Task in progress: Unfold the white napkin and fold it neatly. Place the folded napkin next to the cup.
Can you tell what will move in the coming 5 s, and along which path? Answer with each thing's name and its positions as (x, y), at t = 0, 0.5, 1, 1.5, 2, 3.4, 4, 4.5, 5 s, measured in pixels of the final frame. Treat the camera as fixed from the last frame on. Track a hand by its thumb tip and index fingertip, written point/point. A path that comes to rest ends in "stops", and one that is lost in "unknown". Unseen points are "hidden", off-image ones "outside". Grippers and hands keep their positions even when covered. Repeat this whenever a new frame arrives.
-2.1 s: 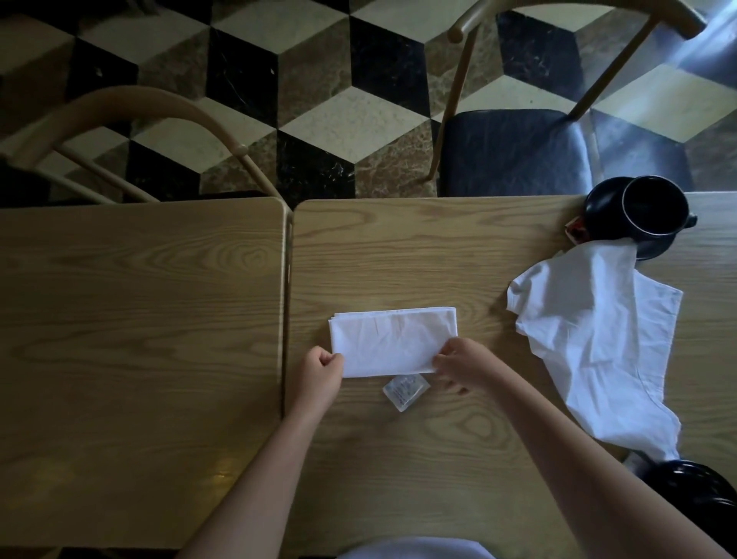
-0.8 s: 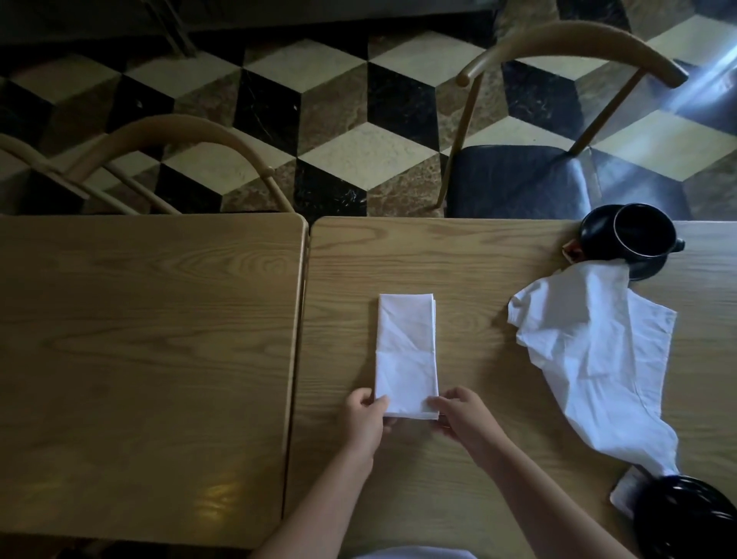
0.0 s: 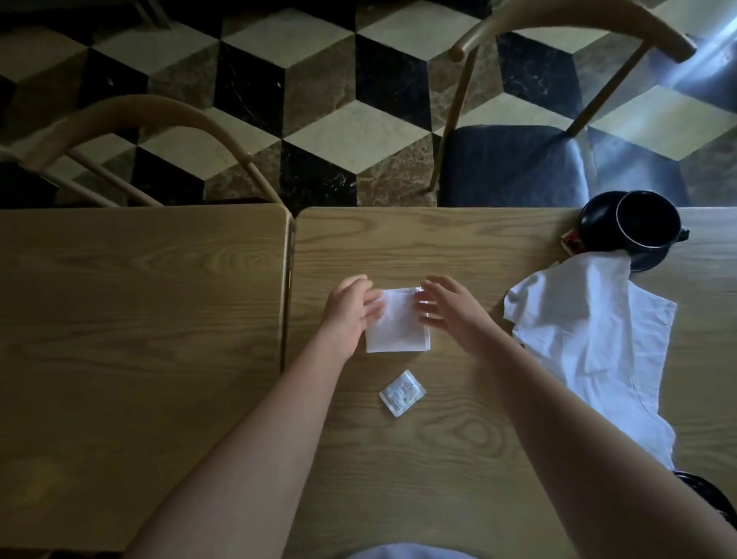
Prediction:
white cloth napkin: (398, 320) (397, 316) (398, 319) (425, 341) (510, 519) (546, 494) stops
white cloth napkin: (599, 340) (599, 340) (599, 340) (599, 340) (599, 340) (597, 347) (628, 364) (534, 389) (464, 321)
left hand: (368, 282)/(372, 280) (395, 341)/(394, 349) (359, 328)/(358, 330) (403, 365)/(401, 366) outside (610, 465)/(599, 468) (603, 366)/(578, 360) (363, 359)/(378, 391) (306, 260)/(334, 262)
right hand: (422, 283)/(418, 284) (397, 357)/(395, 350) (428, 339)/(436, 339) (439, 372)/(450, 379) outside (658, 432)/(681, 419) (619, 489)/(612, 480) outside outside

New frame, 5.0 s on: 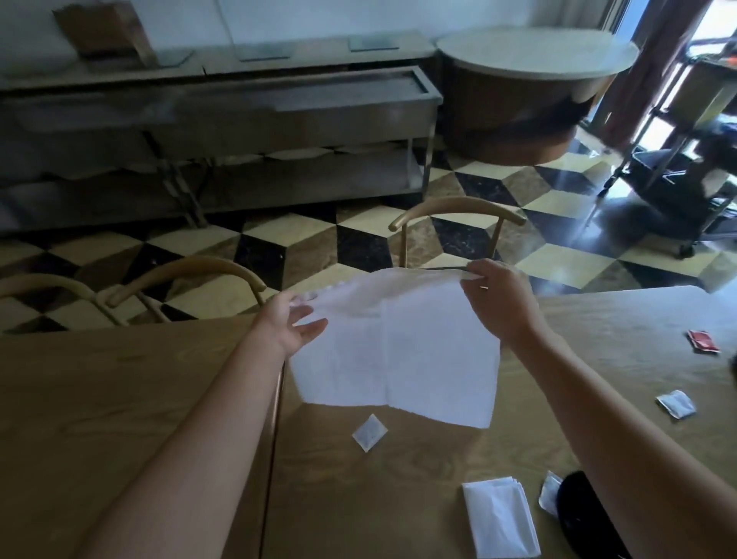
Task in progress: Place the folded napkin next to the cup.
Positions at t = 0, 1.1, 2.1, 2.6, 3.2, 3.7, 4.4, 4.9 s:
white cloth napkin: (391, 343) (376, 415) (369, 407) (375, 383) stops
left hand: (303, 291)/(316, 298) (286, 508)/(296, 524) (283, 441)/(281, 427) (276, 364)/(279, 371) (290, 352)/(292, 354) (298, 346)/(292, 347) (362, 411)/(364, 420) (291, 414)/(296, 436)
right hand: (473, 279)/(471, 279) (479, 485)/(471, 498) (479, 431)/(475, 434) (481, 360)/(481, 366) (448, 332)/(450, 336) (446, 335)/(451, 341) (377, 418)/(372, 418) (454, 421)/(448, 417)

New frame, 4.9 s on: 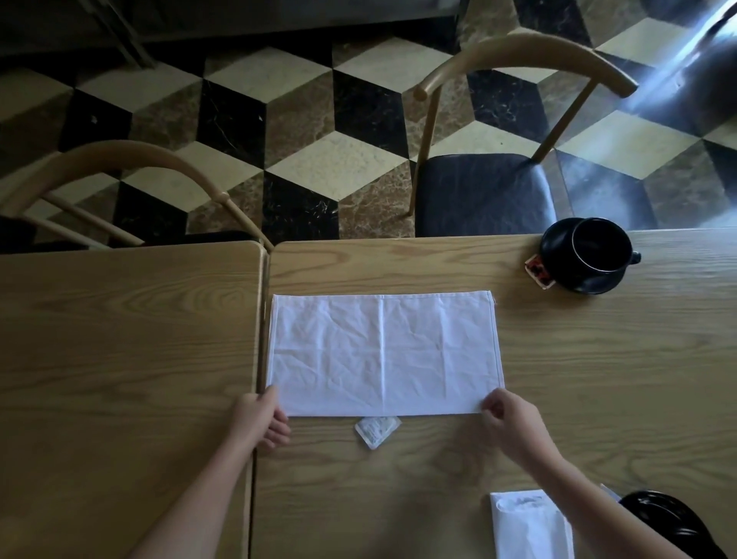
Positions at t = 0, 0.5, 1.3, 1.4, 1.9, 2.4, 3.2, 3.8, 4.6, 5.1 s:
white cloth napkin: (383, 354) (383, 355) (380, 414) (392, 466) (383, 525) (358, 367) (370, 464) (374, 370) (369, 352) (374, 355)
left hand: (275, 393)/(284, 422) (450, 416)/(458, 428) (397, 460)/(405, 443) (353, 502)/(375, 478) (322, 534)/(328, 529) (200, 347)/(212, 315) (311, 558)/(319, 541) (306, 333)/(306, 334) (338, 361)/(341, 364) (347, 407)/(354, 414)
right hand: (488, 418)/(483, 415) (465, 306)/(463, 283) (430, 381)/(420, 390) (464, 433)/(442, 440) (476, 514)/(470, 527) (522, 334)/(517, 368) outside/(444, 542) (428, 336)/(426, 335) (377, 370)/(376, 373) (378, 411)/(374, 413)

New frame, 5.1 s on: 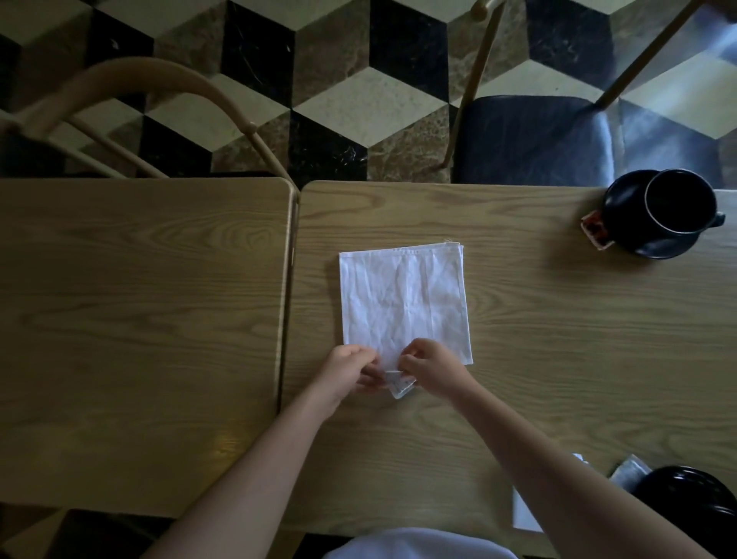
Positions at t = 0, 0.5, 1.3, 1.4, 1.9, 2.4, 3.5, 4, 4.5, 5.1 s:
white cloth napkin: (405, 307) (403, 309) (409, 370) (405, 391) (405, 380) (403, 361) (403, 360) (400, 362) (406, 363) (399, 417)
left hand: (374, 356)/(381, 363) (346, 358)/(351, 366) (335, 402)/(333, 400) (335, 429)/(332, 422) (335, 406)/(336, 402) (344, 329)/(342, 340) (353, 378)/(350, 386) (393, 412)/(406, 428) (392, 365)/(401, 358) (374, 456)/(369, 437)
right hand: (405, 362)/(401, 364) (463, 366)/(462, 369) (465, 418)/(466, 425) (462, 446)/(461, 454) (467, 413)/(469, 425) (458, 337)/(450, 343) (440, 391)/(437, 400) (428, 353)/(442, 327) (411, 341)/(415, 348) (419, 463)/(425, 464)

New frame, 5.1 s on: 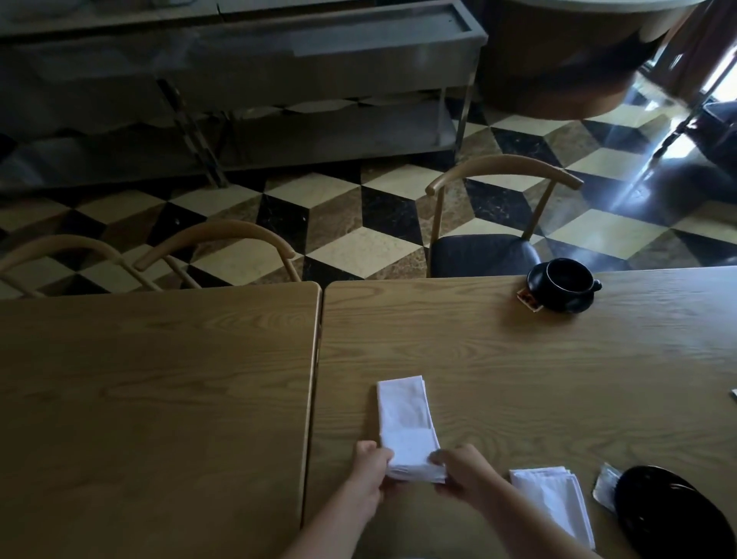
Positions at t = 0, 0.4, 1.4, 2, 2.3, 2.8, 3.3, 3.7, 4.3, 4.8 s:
white cloth napkin: (409, 429) (408, 409) (403, 394) (401, 394) (402, 393) (491, 319) (708, 322) outside (648, 298) (623, 290)
left hand: (393, 458)/(387, 446) (392, 421)/(402, 426) (383, 383)/(380, 378) (395, 415)/(390, 414) (395, 404)/(386, 404) (476, 319)/(482, 315) (689, 306)/(689, 294) (708, 294)/(712, 274) (635, 320)/(626, 315) (608, 310)/(613, 309)
right hand: (430, 470)/(435, 475) (436, 416)/(432, 426) (420, 384)/(420, 381) (416, 417)/(419, 416) (415, 403)/(430, 407) (504, 338)/(497, 331) outside/(717, 331) outside (656, 295)/(654, 296) (634, 290)/(637, 291)

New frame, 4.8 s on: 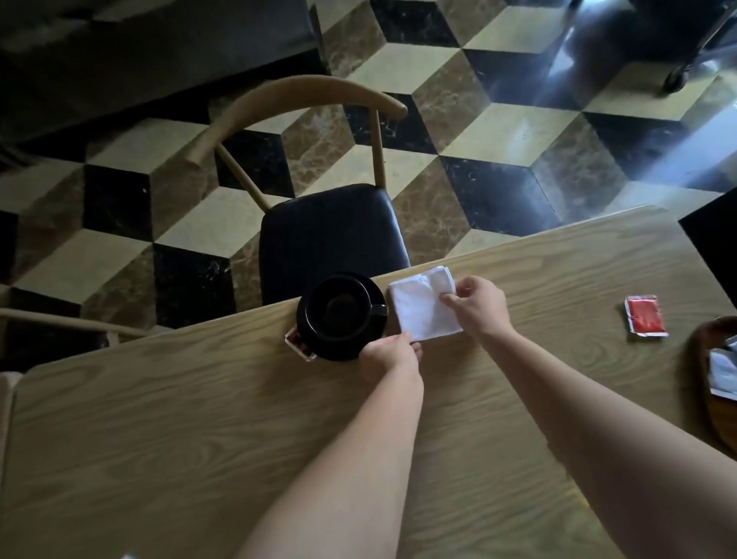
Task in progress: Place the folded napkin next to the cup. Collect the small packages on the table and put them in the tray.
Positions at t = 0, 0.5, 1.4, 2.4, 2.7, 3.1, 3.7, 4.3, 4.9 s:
small white printed packet: outside outside outside outside outside outside (220, 514) (210, 473) (204, 532)
small white packet: outside outside outside outside outside outside (234, 503) (223, 464) (218, 520)
small red and black packet: (299, 343) (299, 343) (299, 343) (299, 343) (299, 343) (299, 343) (299, 343) (298, 345) (268, 460)
left hand: (409, 338)/(409, 340) (362, 414)/(363, 418) outside/(107, 558) outside outside outside (219, 506)/(223, 493) (207, 464)/(210, 455) (202, 523)/(199, 516)
right hand: (445, 297)/(449, 298) (396, 384)/(405, 371) outside outside outside outside (266, 487)/(273, 487) (308, 390)/(303, 339) (265, 466)/(282, 460)

